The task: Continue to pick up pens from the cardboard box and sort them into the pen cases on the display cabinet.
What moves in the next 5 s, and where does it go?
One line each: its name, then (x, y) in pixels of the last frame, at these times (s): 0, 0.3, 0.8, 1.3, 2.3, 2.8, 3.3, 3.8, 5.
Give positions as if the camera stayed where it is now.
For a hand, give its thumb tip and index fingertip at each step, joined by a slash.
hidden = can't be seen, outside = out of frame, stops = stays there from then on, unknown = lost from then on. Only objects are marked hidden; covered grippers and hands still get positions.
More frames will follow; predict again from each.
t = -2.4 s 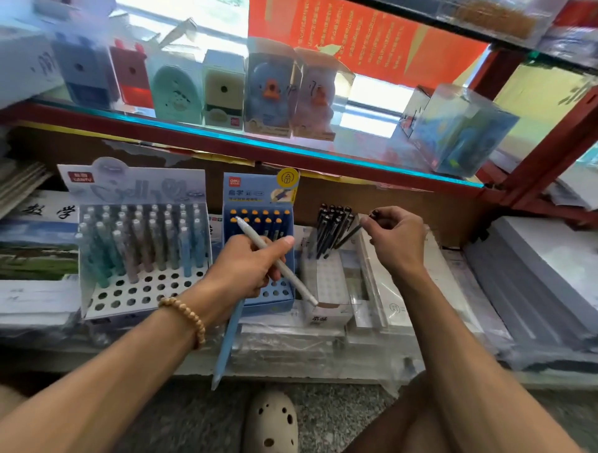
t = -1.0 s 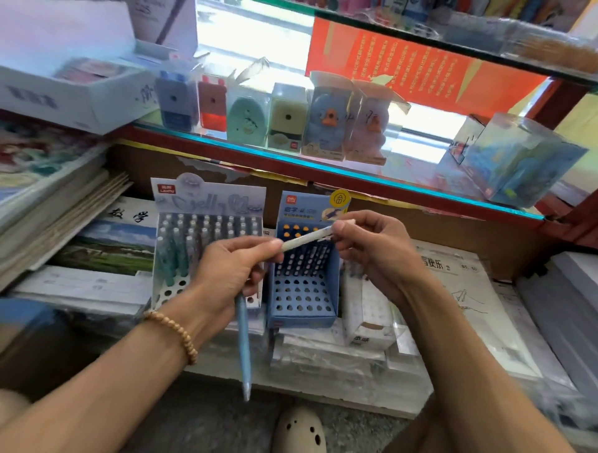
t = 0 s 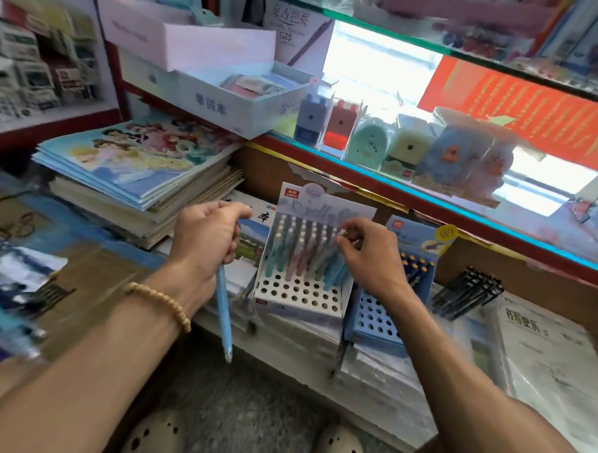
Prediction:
light blue pen: (223, 306) (224, 305) (246, 297) (334, 246) (364, 263) (355, 265) (345, 273) (345, 274) hidden
left hand: (247, 209)/(250, 214) (246, 207)/(249, 210) (256, 202)/(257, 204) (301, 230)/(311, 251) (327, 301)/(318, 298) (332, 314)/(325, 308) (333, 322)/(323, 309) (333, 329)/(323, 310) outside
right hand: (338, 232)/(338, 224) (324, 245)/(320, 236) (273, 261)/(278, 263) (327, 256)/(325, 253) (372, 246)/(379, 249) (361, 247)/(364, 248) (344, 263)/(349, 258) (345, 263)/(352, 263) (47, 211)/(59, 189)

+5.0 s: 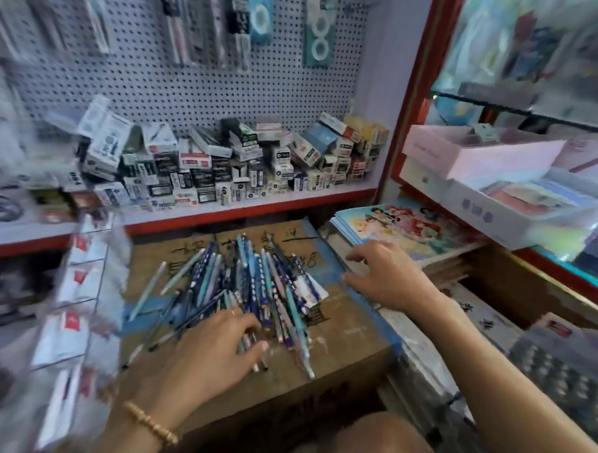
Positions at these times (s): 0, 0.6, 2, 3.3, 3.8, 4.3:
bunch of assorted pens: (245, 297) (245, 297) (185, 298) (210, 280) (217, 274) (206, 277)
blue dotted pencils: hidden hidden (278, 264) (293, 237) (304, 238) (313, 283)
black gel pen: hidden hidden hidden (296, 274) (313, 281) (335, 312)
pale pink pen: hidden hidden (271, 245) (290, 206) (293, 205) hidden
blue dotted pencil: hidden hidden hidden hidden (262, 231) (234, 234)
pale pink pen: hidden hidden hidden (265, 250) (277, 267) (291, 287)
left hand: (275, 334)/(269, 323) (246, 310)/(199, 282) (204, 286)/(184, 275) (247, 266)/(246, 270) (263, 269)/(265, 276) (239, 261)/(248, 270)
right hand: (341, 270)/(346, 255) (240, 295)/(263, 260) (262, 248)/(265, 258) (270, 212)/(275, 215) (277, 212)/(278, 220) (286, 268)/(291, 273)

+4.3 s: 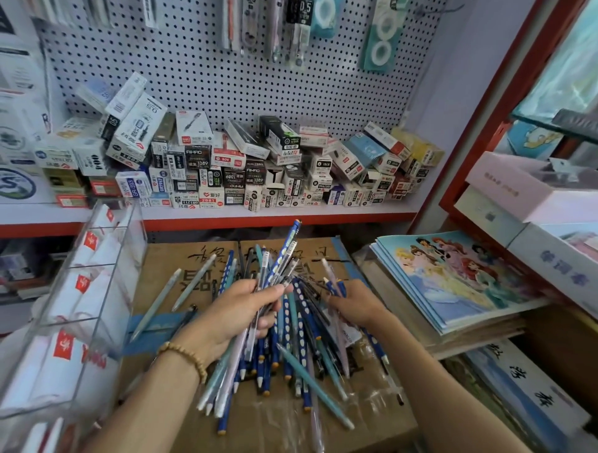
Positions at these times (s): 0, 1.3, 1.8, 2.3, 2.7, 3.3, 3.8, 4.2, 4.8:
bunch of assorted pens: (250, 313) (331, 270) (494, 335) outside outside outside outside outside outside
blue dotted pencils: (360, 322) (440, 309) outside hidden hidden hidden hidden hidden hidden
black gel pen: hidden (387, 256) outside outside hidden hidden hidden hidden hidden
black gel pen: (385, 366) (412, 374) outside hidden hidden hidden hidden hidden hidden
pale pink pen: hidden (460, 263) outside hidden hidden hidden hidden hidden hidden
blue dotted pencil: (282, 254) (300, 216) (466, 263) outside outside outside outside hidden hidden
left hand: (286, 289)/(293, 300) (355, 239)/(357, 244) (528, 300)/(531, 322) outside outside unknown
right hand: (328, 297)/(336, 306) (428, 247)/(413, 260) outside unknown

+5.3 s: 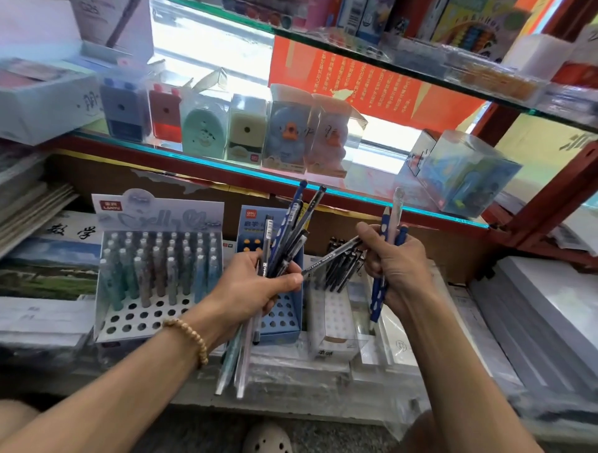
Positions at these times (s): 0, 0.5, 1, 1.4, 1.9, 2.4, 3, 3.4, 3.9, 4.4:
bunch of assorted pens: (262, 285) (260, 287) (270, 291) (264, 289) (246, 269) (174, 243) (164, 273) (98, 278) (6, 270) outside
blue dotted pencils: (385, 266) (418, 277) (383, 274) (362, 272) (328, 306) (334, 291) (277, 266) (250, 243) (226, 238) (197, 248)
black gel pen: (332, 256) (359, 265) (348, 276) (339, 275) hidden hidden hidden hidden hidden hidden
pale pink pen: (393, 224) (426, 237) (376, 243) (354, 243) (294, 262) (234, 246) (243, 228) (195, 214) (173, 252) (152, 266)
blue dotted pencil: (290, 219) (282, 224) (295, 228) (290, 226) (259, 198) (161, 165) (179, 192) (111, 184) outside (0, 158)
left hand: (298, 278)/(295, 275) (296, 269)/(292, 270) (307, 276)/(303, 277) (300, 270)/(298, 273) (283, 247)/(278, 250) (211, 214)/(211, 220) (207, 243)/(207, 246) (147, 247)/(153, 249) (64, 220)/(48, 235) (59, 216)/(45, 234)
right hand: (359, 224)/(362, 235) (389, 244)/(395, 240) (354, 259)/(355, 253) (333, 263)/(338, 260) (282, 294)/(288, 299) (289, 253)/(291, 273) (247, 218)/(240, 224) (217, 190)/(224, 188) (188, 222)/(185, 212) (158, 245)/(159, 253)

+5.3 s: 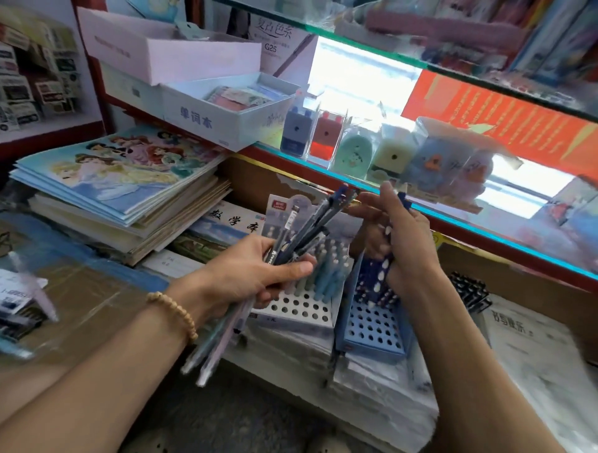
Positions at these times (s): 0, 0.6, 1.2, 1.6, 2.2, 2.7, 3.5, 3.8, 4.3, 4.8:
bunch of assorted pens: (262, 278) (310, 304) (318, 302) (326, 304) (327, 305) (332, 308) (336, 322) (362, 329) (387, 336) (382, 332)
blue dotted pencils: (385, 248) (443, 272) (501, 297) (467, 301) (450, 301) (460, 304) (537, 303) (577, 334) (531, 323) (499, 319)
blue dotted pencil: (316, 219) (371, 264) (440, 286) (421, 292) (410, 294) (416, 295) hidden hidden hidden hidden
black gel pen: hidden hidden (385, 258) (394, 262) (395, 266) (398, 270) (457, 265) (501, 304) (481, 318) (467, 318)
black gel pen: hidden hidden hidden hidden hidden hidden (388, 281) (412, 286) (433, 295) (430, 291)
left hand: (311, 269)/(313, 269) (360, 301)/(356, 298) (371, 292)/(361, 293) (380, 294)/(368, 296) (380, 296)/(371, 300) (381, 301)/(374, 304) (393, 306)/(378, 314) (417, 310)/(402, 317) (439, 321)/(424, 328) (438, 320)/(422, 324)
right hand: (383, 184)/(357, 202) (405, 225)/(400, 243) (463, 264)/(469, 264) (435, 273)/(437, 275) (417, 279)/(419, 277) (428, 274)/(434, 273) (503, 251)/(509, 254) (536, 282)/(549, 283) (495, 294)/(499, 289) (467, 304)/(475, 306)

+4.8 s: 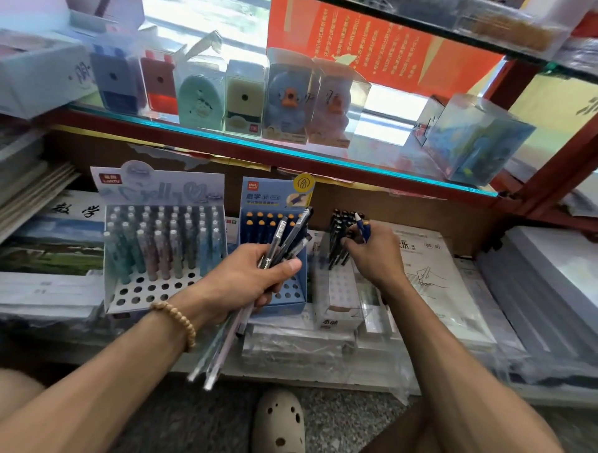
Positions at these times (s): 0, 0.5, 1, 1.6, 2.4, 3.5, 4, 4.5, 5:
bunch of assorted pens: (252, 291) (254, 296) (246, 306) (257, 303) (253, 302) (252, 300) (256, 305) stops
blue dotted pencils: (368, 243) (367, 242) (375, 236) (409, 242) (385, 236) (406, 242) (416, 229) (394, 227) (394, 235)
black gel pen: (292, 235) (298, 241) (312, 237) (366, 244) (350, 250) hidden hidden hidden hidden
black gel pen: hidden hidden (298, 261) (302, 251) (298, 250) (338, 239) (372, 245) (357, 246) (356, 253)
left hand: (300, 263)/(294, 270) (304, 270)/(300, 275) (299, 266)/(306, 277) (299, 257)/(310, 268) (298, 256)/(308, 266) (301, 262)/(308, 263) (308, 267)/(310, 273) stops
right hand: (343, 237)/(347, 237) (323, 202)/(327, 213) (340, 201)/(345, 201) (379, 214)/(386, 214) (362, 221)/(360, 227) (375, 209)/(377, 206) (386, 218)/(391, 212) (363, 222)/(367, 214) (366, 235)/(367, 229)

